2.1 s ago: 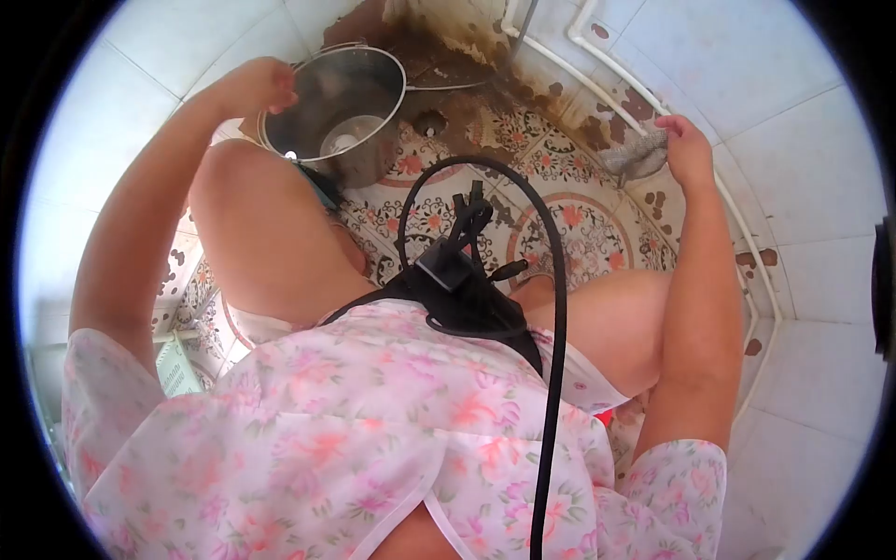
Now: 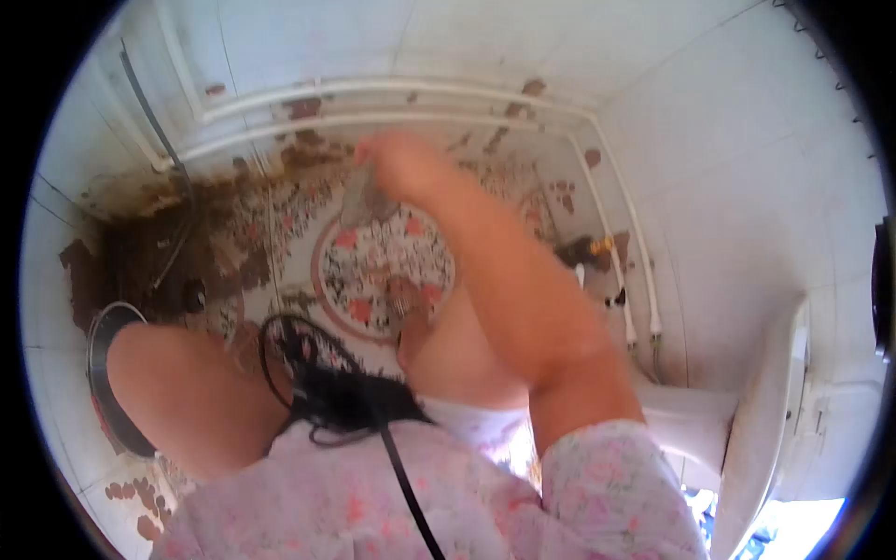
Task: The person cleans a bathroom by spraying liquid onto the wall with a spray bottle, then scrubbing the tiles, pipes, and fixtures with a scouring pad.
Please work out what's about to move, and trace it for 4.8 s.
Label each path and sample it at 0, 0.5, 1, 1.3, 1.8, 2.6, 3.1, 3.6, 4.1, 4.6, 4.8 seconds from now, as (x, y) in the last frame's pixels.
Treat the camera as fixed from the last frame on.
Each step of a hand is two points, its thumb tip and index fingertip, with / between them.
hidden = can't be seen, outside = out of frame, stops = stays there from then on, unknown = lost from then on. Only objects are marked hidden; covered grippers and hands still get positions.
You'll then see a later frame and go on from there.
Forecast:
silver mesh scouring pad: hidden hidden (408, 191) (421, 175) (408, 157) (437, 116) (428, 126) hidden hidden hidden hidden

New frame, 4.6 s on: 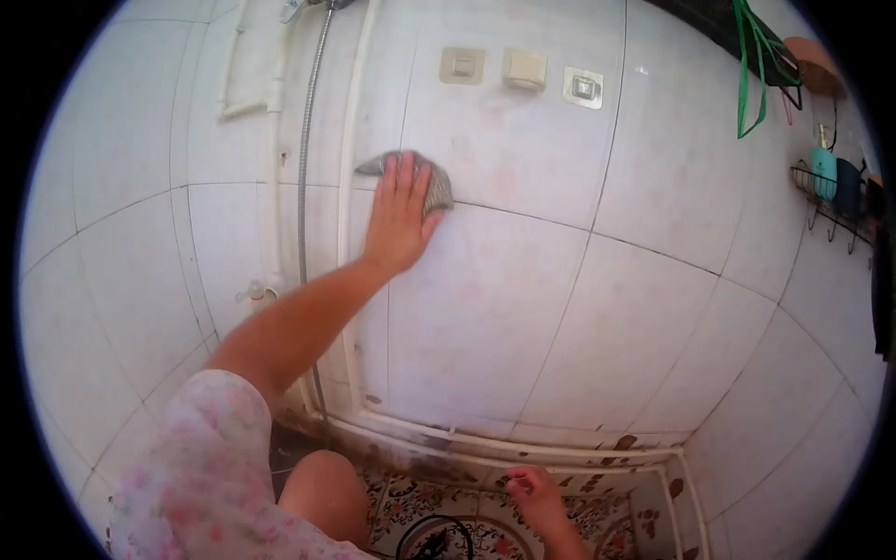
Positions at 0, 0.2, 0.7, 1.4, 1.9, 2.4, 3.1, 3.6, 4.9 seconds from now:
silver mesh scouring pad: (412, 179) (398, 54) (419, 95) (423, 5) (630, 44) (654, 61) (705, 196) (658, 196) (652, 173)
left hand: (436, 198)/(423, 151) (419, 77)/(410, 41) (437, 117)/(433, 77) (439, 21)/(444, 2) (645, 65)/(638, 42) (655, 77)/(650, 41) (692, 204)/(710, 174) (659, 204)/(678, 165) (650, 212)/(664, 172)
right hand: (512, 479)/(512, 467) (505, 483)/(504, 471) (497, 489)/(498, 478) (501, 491)/(498, 483) (514, 480)/(510, 474) (515, 478)/(509, 474) (508, 481)/(504, 475) (509, 482)/(506, 476) (495, 498)/(494, 488)

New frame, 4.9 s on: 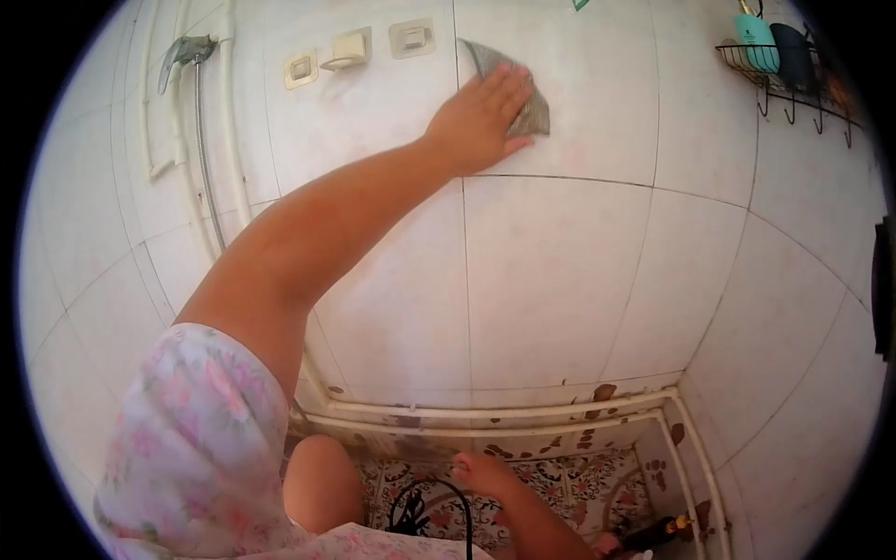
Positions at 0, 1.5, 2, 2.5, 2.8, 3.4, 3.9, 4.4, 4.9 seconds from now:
silver mesh scouring pad: (510, 92) (386, 53) (385, 100) (262, 92) (357, 15) (263, 63) (283, 206) (356, 103) outside
cream plastic wall holder: (344, 50) (295, 68) hidden hidden hidden hidden hidden hidden hidden
left hand: (522, 134)/(524, 86) (417, 73)/(390, 25) (402, 124)/(389, 69) (282, 80)/(264, 63) (395, 24)/(382, 6) (274, 72)/(255, 49) (298, 216)/(269, 179) (382, 130)/(360, 88) (439, 24)/outside
right hand: (454, 471)/(457, 461) (452, 480)/(453, 467) (450, 482)/(452, 470) (450, 480)/(448, 466) (454, 478)/(454, 466) (454, 479)/(448, 475) (452, 488)/(447, 476) (446, 487)/(436, 472) (437, 479)/(435, 471)

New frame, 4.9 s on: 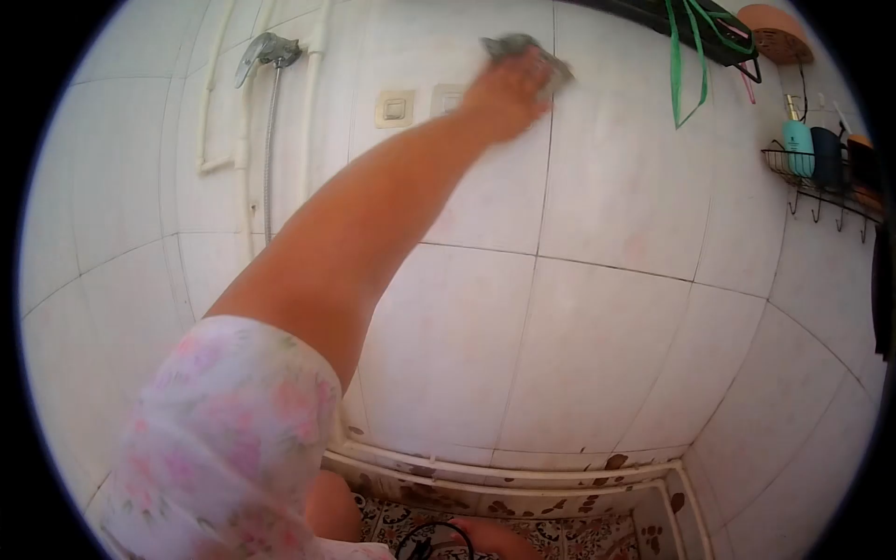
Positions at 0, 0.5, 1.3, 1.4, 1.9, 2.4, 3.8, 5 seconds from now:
silver mesh scouring pad: (529, 63) (427, 94) (468, 86) (467, 86) (461, 86) (457, 89) (441, 94) (486, 85)
left hand: (540, 102)/(538, 62) (451, 119)/(438, 83) (490, 112)/(491, 101) (490, 114)/(490, 104) (495, 120)/(493, 105) (491, 116)/(499, 92) (510, 120)/(522, 97) (502, 121)/(524, 92)

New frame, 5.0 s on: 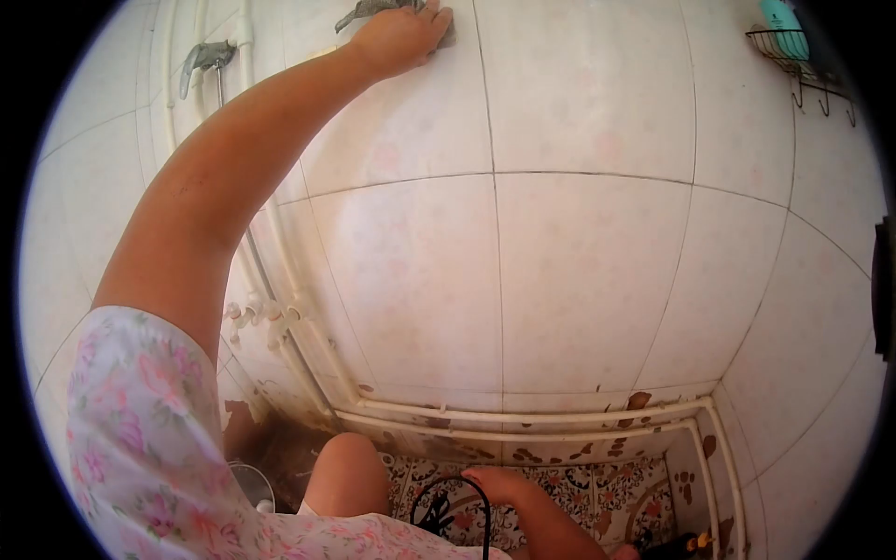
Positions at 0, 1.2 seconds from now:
silver mesh scouring pad: (396, 17) (419, 288)
left hand: (424, 45)/(440, 11) (429, 321)/(448, 311)

